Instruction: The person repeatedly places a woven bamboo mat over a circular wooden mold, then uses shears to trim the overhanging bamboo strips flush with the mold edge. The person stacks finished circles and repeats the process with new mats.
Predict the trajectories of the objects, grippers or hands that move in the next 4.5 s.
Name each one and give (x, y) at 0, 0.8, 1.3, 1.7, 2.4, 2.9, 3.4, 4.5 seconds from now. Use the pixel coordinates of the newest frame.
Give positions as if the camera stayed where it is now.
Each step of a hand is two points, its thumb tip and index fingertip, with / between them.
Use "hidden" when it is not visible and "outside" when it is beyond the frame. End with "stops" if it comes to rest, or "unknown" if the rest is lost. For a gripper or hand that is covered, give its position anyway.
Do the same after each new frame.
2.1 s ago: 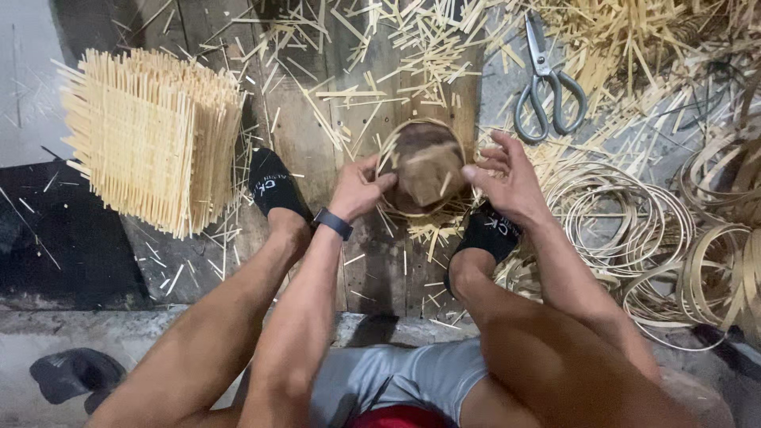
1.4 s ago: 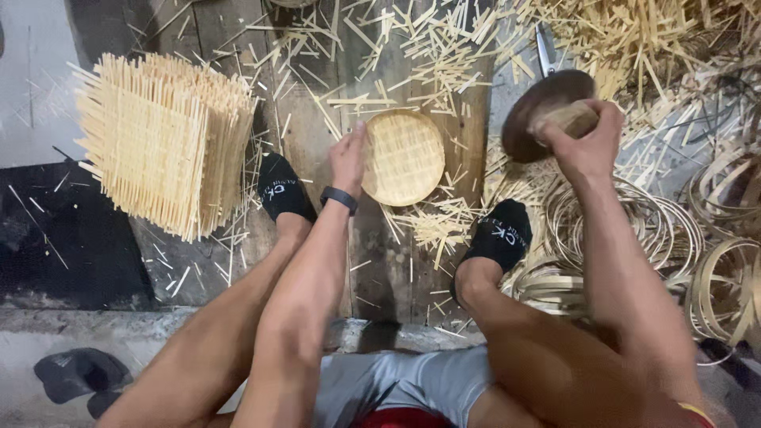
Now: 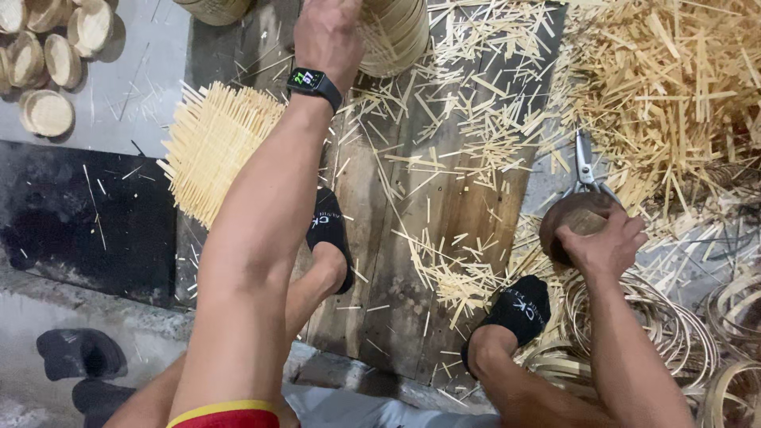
round wooden mold: (579, 226) (555, 214) (441, 218) (447, 217) (447, 217) hidden hidden hidden
woven bamboo mat: (214, 143) (214, 143) (214, 143) (227, 156) (377, 170) (463, 208) (464, 204) (470, 233)
left hand: (342, 21)/outside (410, 85)/(396, 45) (391, 177)/(368, 162) (263, 191)/(233, 172) (369, 224)/(377, 220) (421, 211)/(406, 195) (416, 209)/(407, 196) (538, 247)/(545, 271)
right hand: (562, 232)/(610, 212) (580, 219)/(586, 201) (482, 215)/(479, 220) (505, 241)/(501, 249) (533, 225)/(508, 227) (503, 227)/(508, 222) (528, 234)/(544, 225) (580, 296)/(598, 283)

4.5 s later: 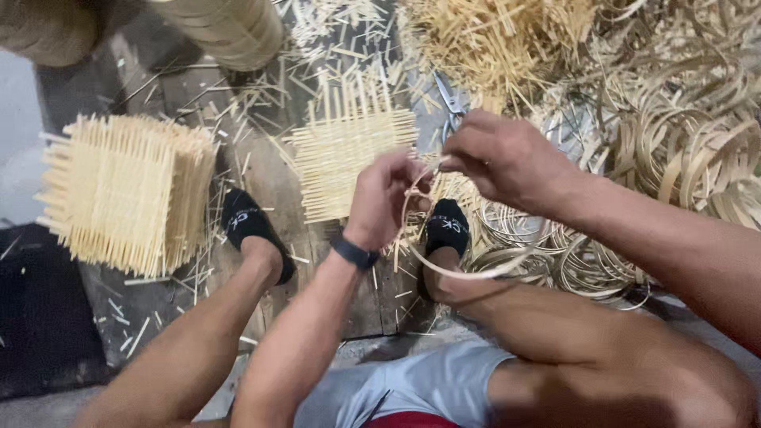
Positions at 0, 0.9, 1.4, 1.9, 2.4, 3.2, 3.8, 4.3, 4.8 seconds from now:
woven bamboo mat: (351, 155) (351, 155) (351, 155) (351, 155) (351, 155) (351, 155) (351, 126) (344, 136) (352, 145)
thin bamboo ring: (464, 220) (377, 161) (368, 175) (362, 166) (361, 166) (365, 169) (375, 159) (367, 162) (363, 167)
left hand: (397, 141)/(415, 165) (302, 130)/(321, 135) (311, 121)/(318, 145) (320, 168)/(316, 158) (320, 166)/(317, 162) (323, 169)/(317, 163) (357, 124)/(359, 123) (356, 124)/(356, 127) (368, 142)/(357, 125)
right hand: (440, 166)/(448, 151) (434, 104)/(417, 129) (409, 137)/(407, 149) (397, 153)/(402, 146) (400, 154)/(404, 149) (403, 156)/(408, 153) (355, 209)/(352, 165) (369, 124)/(368, 123) (438, 88)/(432, 96)

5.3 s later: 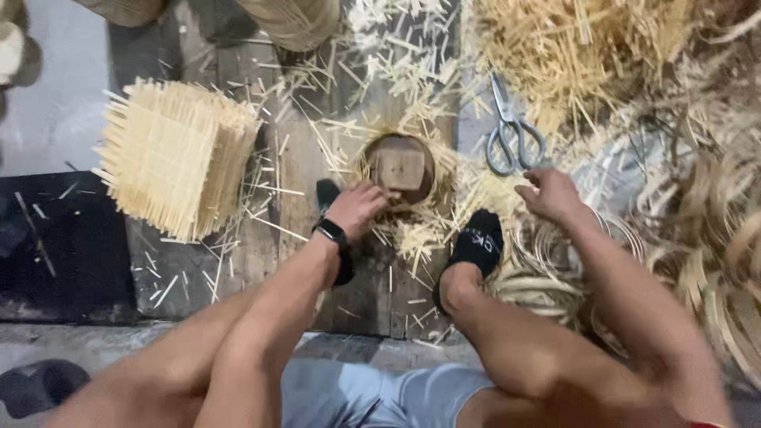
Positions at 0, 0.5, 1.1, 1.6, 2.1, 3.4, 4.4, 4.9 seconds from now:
round wooden mold: (400, 169) (401, 170) (396, 172) (404, 174) (407, 177) (407, 182) (409, 186) (399, 185)
metal shears: (509, 128) (504, 150) (435, 183) (456, 175) (468, 171) stops
left hand: (374, 208)/(382, 195) (419, 183)/(376, 139) (413, 194)/(374, 150) (411, 204)/(387, 151) (410, 209)/(391, 153) (410, 208)/(391, 158) (412, 219)/(406, 161) (419, 206)/(381, 161)
right hand: (517, 187)/(527, 172) (500, 191)/(510, 174) (428, 204)/(436, 219) (469, 200)/(494, 188) (481, 192)/(498, 182) (486, 190)/(496, 183) (479, 192)/(499, 179) (477, 193)/(503, 181)

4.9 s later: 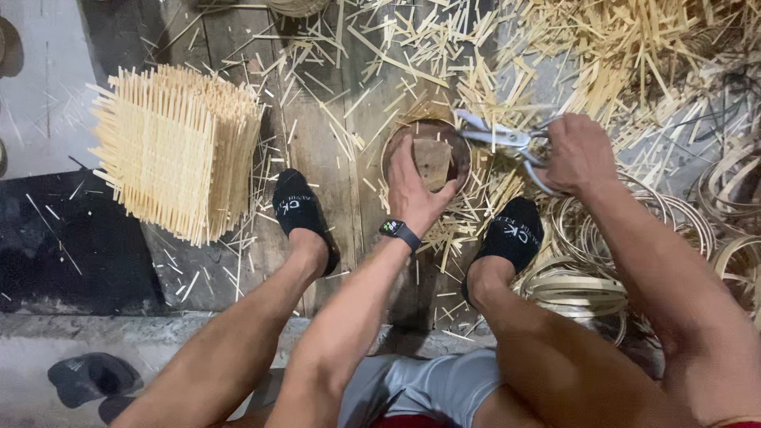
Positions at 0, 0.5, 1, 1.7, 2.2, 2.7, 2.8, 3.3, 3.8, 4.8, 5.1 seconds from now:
round wooden mold: (429, 159) (441, 160) (444, 169) (448, 178) (448, 170) (452, 165) (451, 163) (443, 156) (477, 154) (571, 125) (571, 119)
metal shears: (512, 140) (507, 138) (497, 137) (586, 96) stops
woven bamboo mat: (429, 159) (437, 160) (439, 168) (449, 173) (449, 167) (452, 165) (451, 163) (443, 157) (456, 127) (418, 36) hidden
left hand: (453, 183)/(408, 132) (436, 191)/(439, 134) (440, 196)/(458, 151) (438, 132)/(434, 127) (409, 127)/(401, 127) (411, 166)/(404, 162) (411, 168)/(406, 163) (418, 172)/(419, 166) (440, 138)/(438, 119) (395, 101)/(413, 83) outside
right hand: (523, 159)/(557, 142) (515, 158)/(547, 144) (515, 158)/(539, 134) (490, 158)/(493, 152) (490, 165)/(502, 160) (494, 164)/(495, 168) (494, 168)/(495, 171) (477, 182)/(479, 183) (460, 167)/(483, 147) (551, 140)/(601, 105) (551, 138)/(604, 99)

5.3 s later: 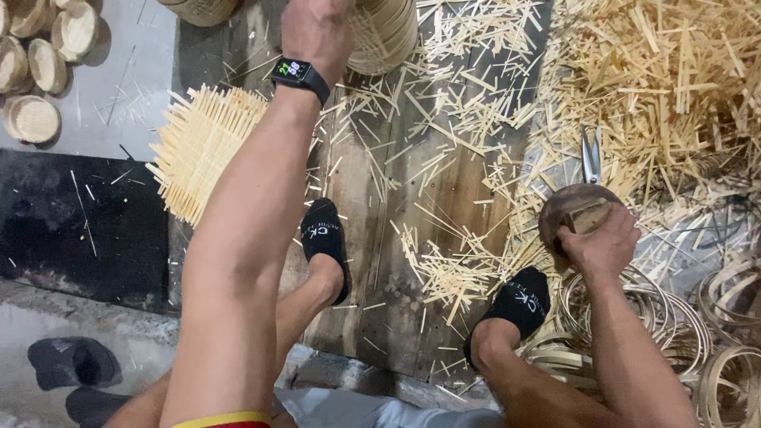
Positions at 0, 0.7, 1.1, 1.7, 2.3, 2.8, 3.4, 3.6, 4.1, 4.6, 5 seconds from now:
round wooden mold: (579, 219) (579, 214) (580, 213) (575, 203) (460, 217) (459, 213) (459, 213) hidden hidden hidden hidden
woven bamboo mat: (200, 145) (200, 145) (200, 145) (200, 145) (200, 145) (221, 166) (244, 157) (407, 225) (457, 213) stops
left hand: (332, 7)/outside (331, 8)/outside (327, 6)/outside (353, 43)/outside (363, 170)/(356, 163) (219, 183)/(199, 188) (186, 181)/(189, 180) (343, 209)/(340, 210) (411, 211)/(390, 186) (414, 210)/(387, 179) (435, 256)/(457, 218)
right hand: (561, 230)/(610, 207) (562, 231)/(615, 206) (561, 233)/(614, 206) (574, 213)/(606, 199) (483, 222)/(482, 224) (507, 239)/(500, 246) (513, 232)/(505, 240) (528, 227)/(505, 228) (538, 217)/(523, 216) (497, 230)/(511, 217) (490, 230)/(506, 220)

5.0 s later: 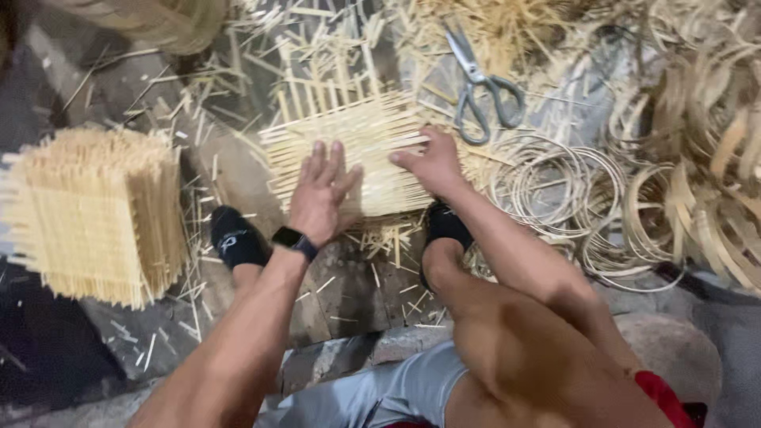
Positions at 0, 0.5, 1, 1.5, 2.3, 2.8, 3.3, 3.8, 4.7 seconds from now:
woven bamboo mat: (351, 152) (368, 151) (352, 153) stops
thin bamboo ring: hidden hidden (514, 224) (425, 226) (378, 167) (362, 163) (357, 132) (364, 140) (369, 136)
left hand: (351, 207)/(353, 160) (360, 207)/(371, 165) (420, 83)/(453, 123) (316, 123)/(362, 168) (303, 125)/(306, 162) (280, 144)/(299, 174) (296, 133)/(293, 123) (317, 143)/(313, 134) (327, 150)/(319, 140)
right hand: (392, 157)/(405, 140) (557, 140)/(566, 132) (480, 158)/(478, 151) (364, 178)/(371, 147) (431, 76)/(434, 116) (438, 114)/(418, 136) (407, 118)/(411, 105) (410, 123)/(413, 112) (412, 118)/(415, 110)

